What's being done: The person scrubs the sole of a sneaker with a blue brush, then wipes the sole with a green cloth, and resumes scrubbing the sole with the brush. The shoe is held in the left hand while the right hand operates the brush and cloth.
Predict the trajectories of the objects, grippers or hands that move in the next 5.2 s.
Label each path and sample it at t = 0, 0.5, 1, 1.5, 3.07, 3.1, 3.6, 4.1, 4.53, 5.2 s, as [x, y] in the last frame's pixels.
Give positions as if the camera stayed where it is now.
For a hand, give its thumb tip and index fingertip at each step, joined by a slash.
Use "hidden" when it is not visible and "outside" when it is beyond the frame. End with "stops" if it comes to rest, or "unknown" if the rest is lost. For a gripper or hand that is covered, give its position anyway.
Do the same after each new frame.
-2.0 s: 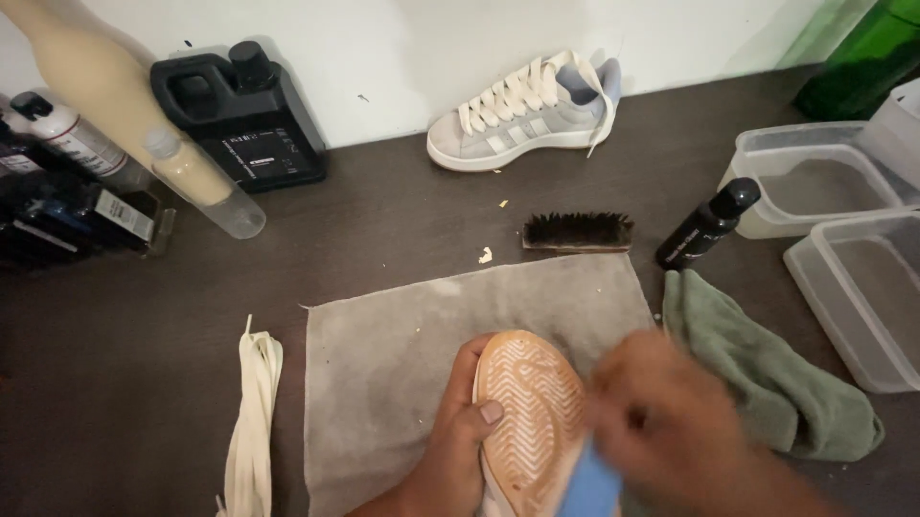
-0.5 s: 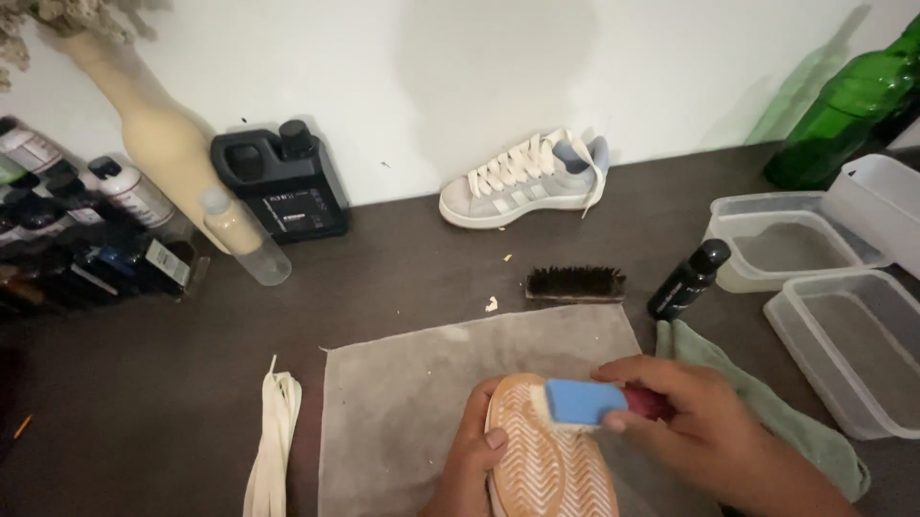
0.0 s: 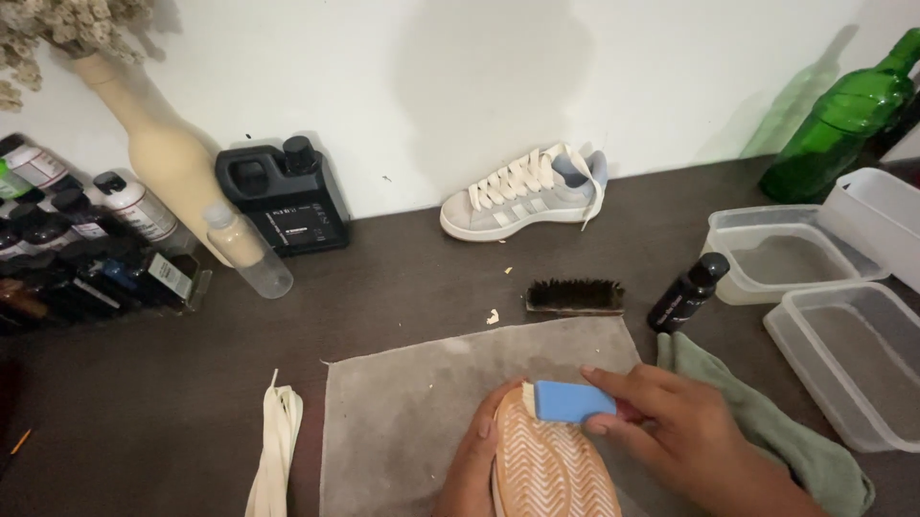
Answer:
blue scrubbing brush: [578, 402] [567, 414] [590, 493] [591, 490] outside outside [586, 515] [564, 510] [569, 490] hidden
left hand: [491, 415]/[522, 384] [486, 411]/[528, 386] [490, 415]/[524, 389] [493, 417]/[530, 390] stops
right hand: [592, 427]/[585, 371] [582, 438]/[570, 393] [628, 512]/[606, 490] [618, 482]/[584, 444] [589, 510]/[555, 423] [609, 494]/[578, 440] [625, 486]/[615, 488] [597, 507]/[565, 462] [593, 502]/[574, 443] outside/[631, 506]

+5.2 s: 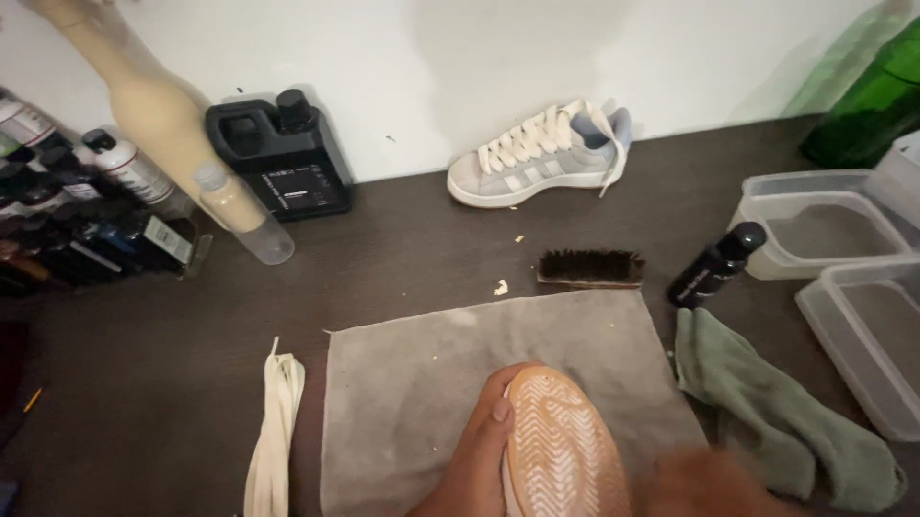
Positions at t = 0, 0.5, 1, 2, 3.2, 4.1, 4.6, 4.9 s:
sneaker with tan gum sole: [562, 454] [562, 461] [558, 459] [560, 461] [545, 453] [552, 449] [566, 457] [547, 431]
blue scrubbing brush: hidden hidden hidden [600, 430] outside [578, 499] [562, 391] [570, 467]
left hand: [504, 399]/[542, 371] [503, 403]/[539, 376] [504, 403]/[537, 377] [503, 403]/[536, 372] [497, 407]/[528, 372] [522, 403]/[539, 378] [564, 438]/[566, 377] [515, 403]/[544, 372]
right hand: [650, 507]/[642, 485] [646, 510]/[675, 514] [660, 516]/[663, 512] [608, 480]/[603, 401] [651, 490]/[666, 478] [605, 456]/[622, 462] [575, 428]/[601, 392] [589, 482]/[558, 415]

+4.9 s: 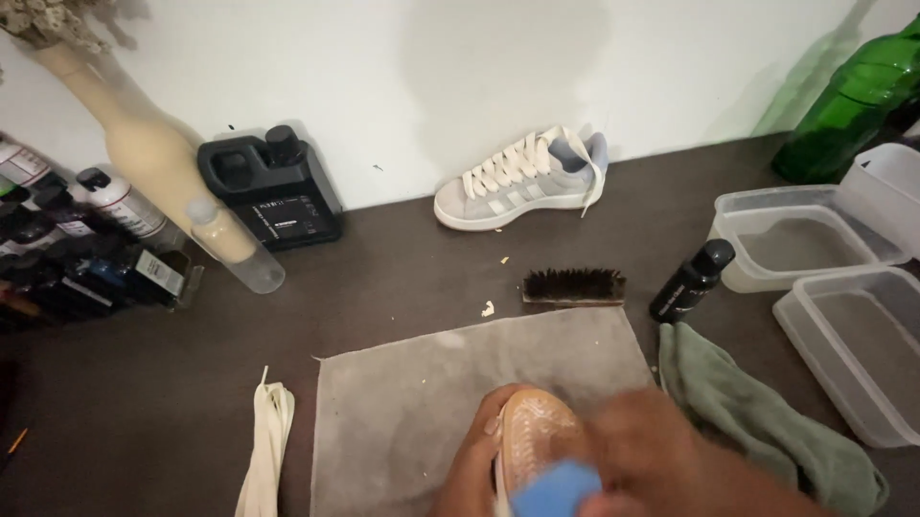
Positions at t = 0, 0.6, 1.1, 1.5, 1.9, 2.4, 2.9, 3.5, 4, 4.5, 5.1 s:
sneaker with tan gum sole: [538, 454] [554, 468] [554, 472] [559, 474] [557, 478] [551, 479] [540, 469] [542, 469] [543, 472] [539, 467] [545, 474]
blue scrubbing brush: [558, 490] [552, 386] [549, 395] [563, 411] [571, 417] [577, 443] outside hidden hidden [589, 516] [571, 416]
left hand: [505, 427]/[533, 396] [500, 421]/[544, 393] [529, 437]/[556, 396] [517, 429]/[544, 394] [527, 428]/[547, 404] [493, 426]/[530, 400] [493, 421]/[526, 398] [485, 419]/[521, 396] [489, 426]/[522, 400] [489, 420]/[523, 395] [492, 417]/[526, 395]
right hand: [577, 504]/[546, 438] [567, 435]/[557, 374] [564, 431]/[568, 387] [573, 456]/[566, 395] [582, 466]/[575, 396] [604, 481]/[608, 456] [546, 469]/[549, 405] [644, 516]/outside [631, 506]/[634, 509] outside/[473, 507] [585, 457]/[581, 387]

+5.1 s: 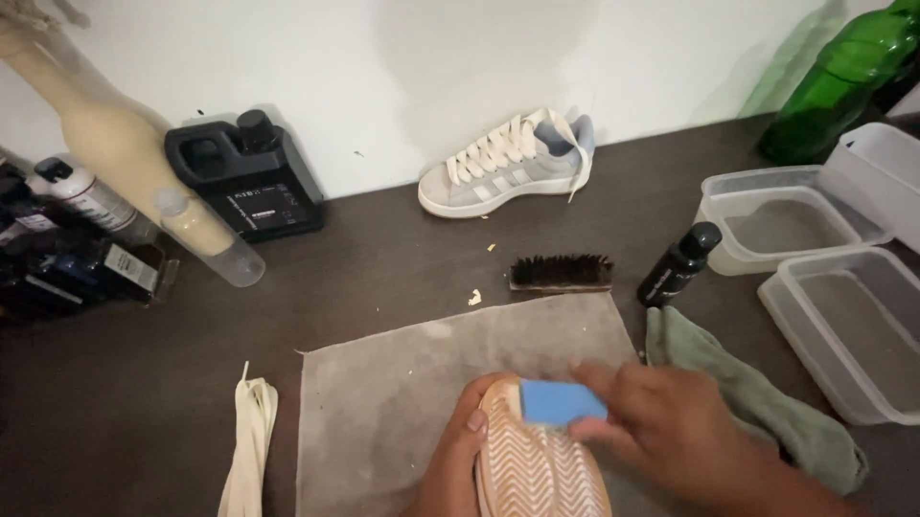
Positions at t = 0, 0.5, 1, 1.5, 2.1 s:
blue scrubbing brush: [563, 404] [577, 453] [576, 443] [560, 444] [557, 440]
right hand: [578, 444]/[573, 374] [601, 471]/[580, 417] [606, 470]/[602, 423] [584, 464]/[567, 402] [571, 468]/[547, 406]

